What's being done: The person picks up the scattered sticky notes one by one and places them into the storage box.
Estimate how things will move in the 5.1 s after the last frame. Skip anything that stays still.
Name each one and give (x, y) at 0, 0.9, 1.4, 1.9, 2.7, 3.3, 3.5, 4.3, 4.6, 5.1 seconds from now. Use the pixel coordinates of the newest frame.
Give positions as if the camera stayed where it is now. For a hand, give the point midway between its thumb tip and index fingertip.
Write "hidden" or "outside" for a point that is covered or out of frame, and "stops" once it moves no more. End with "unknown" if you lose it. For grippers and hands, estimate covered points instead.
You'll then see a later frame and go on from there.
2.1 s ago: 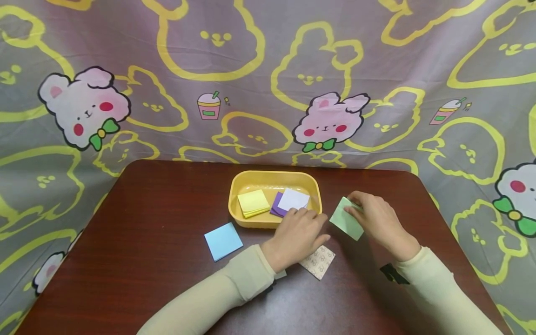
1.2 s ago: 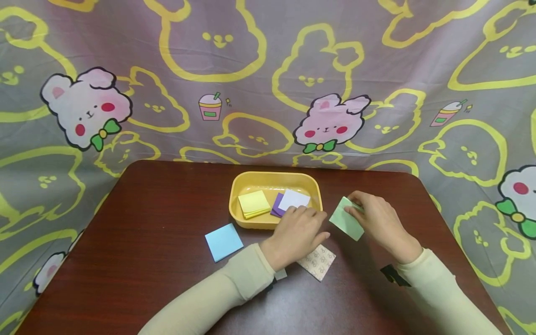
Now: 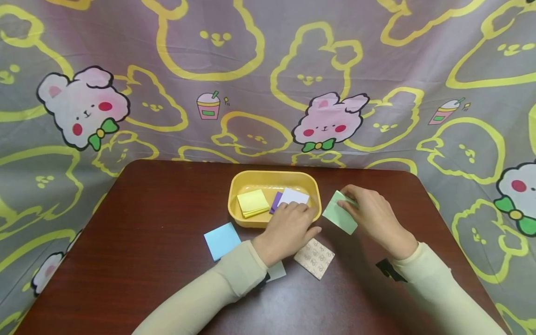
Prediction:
pale green sticky note pad: (341, 212) (334, 208) (330, 204) (326, 202) (321, 201) (314, 198) (312, 198) (302, 199) (297, 201) (293, 200)
left hand: (316, 223) (309, 213) (303, 210) (299, 206) (294, 203) (289, 201) (287, 200) (281, 201) (279, 200) (275, 198)
right hand: (340, 202) (332, 197) (328, 193) (323, 191) (317, 190) (311, 187) (309, 186) (300, 188) (295, 189) (288, 188)

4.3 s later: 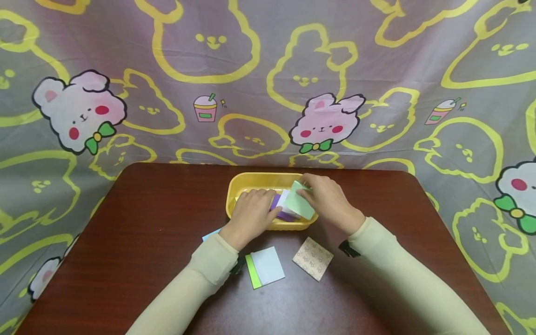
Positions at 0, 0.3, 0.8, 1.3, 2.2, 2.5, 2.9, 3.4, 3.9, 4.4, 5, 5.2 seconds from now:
pale green sticky note pad: (300, 200) (294, 202) (290, 201) (287, 201) (282, 205) (281, 207) (281, 209) stops
left hand: (278, 202) (276, 202) (272, 199) (270, 199) (268, 199) (266, 199) stops
right hand: (297, 189) (292, 190) (286, 189) (282, 188) (278, 195) (278, 197) (277, 199) (276, 199) (277, 197) (278, 196) (277, 199) (276, 201)

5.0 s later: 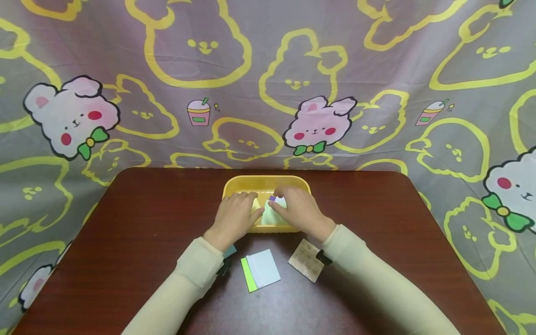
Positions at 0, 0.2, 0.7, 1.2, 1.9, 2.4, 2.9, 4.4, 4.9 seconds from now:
left hand: (260, 204) (259, 205) (258, 207) (255, 208) (252, 211) (250, 213) (242, 213) (217, 237) (218, 243)
right hand: (271, 201) (271, 203) (270, 206) (269, 209) (269, 214) (268, 219) (264, 224) (249, 248) (250, 247)

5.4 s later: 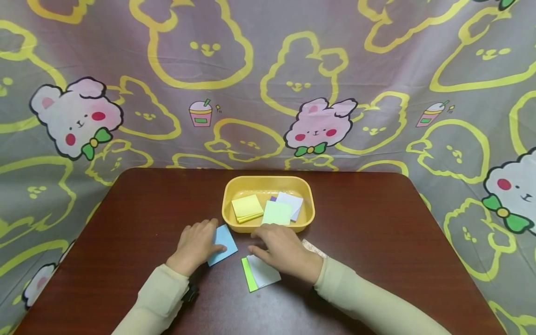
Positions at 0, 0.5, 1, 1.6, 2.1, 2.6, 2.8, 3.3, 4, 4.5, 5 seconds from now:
blue sticky note pad: (220, 244) (219, 243) (215, 244) (213, 240) (212, 235) (216, 229) (219, 223) (230, 212) (244, 200) (246, 202) (247, 206)
left hand: (220, 240) (215, 233) (214, 234) (214, 230) (212, 225) (215, 219) (217, 214) (228, 202) (241, 191) (245, 192) (248, 196)
right hand: (249, 244) (246, 239) (246, 236) (243, 233) (245, 227) (248, 219) (250, 216) (258, 210) (268, 204) (272, 202) (273, 203)

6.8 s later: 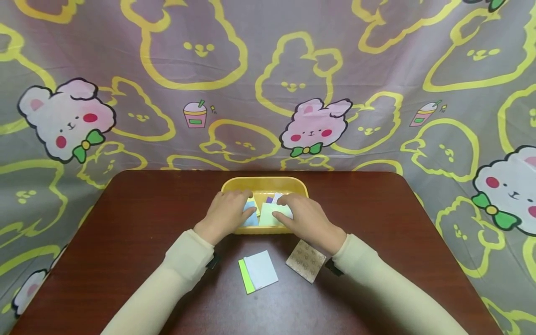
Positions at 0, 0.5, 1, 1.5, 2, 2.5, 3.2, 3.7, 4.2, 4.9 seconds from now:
left hand: (253, 204) (262, 214) (270, 225) (276, 237) (280, 244) (280, 248) (283, 252) (285, 258) (285, 259) (285, 251)
right hand: (275, 210) (289, 223) (304, 231) (305, 242) (302, 248) (302, 254) (302, 256) (301, 256) (304, 249) (308, 244)

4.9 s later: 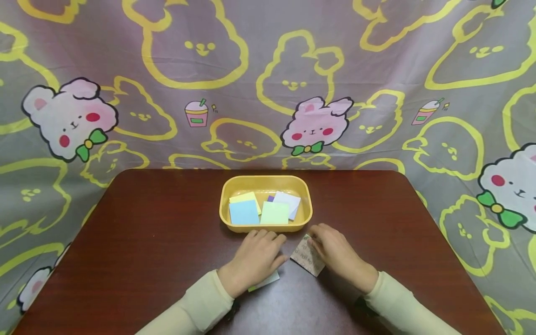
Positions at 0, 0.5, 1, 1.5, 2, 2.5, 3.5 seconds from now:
beige patterned sticky note pad: (309, 255) (309, 248) (309, 243) (308, 240) (308, 235) (309, 231) (308, 221)
left hand: (286, 249) (288, 248) (288, 246) (289, 242) (288, 239) (290, 233) (284, 221)
right hand: (309, 242) (308, 239) (309, 235) (308, 231) (307, 228) (307, 224) (306, 213)

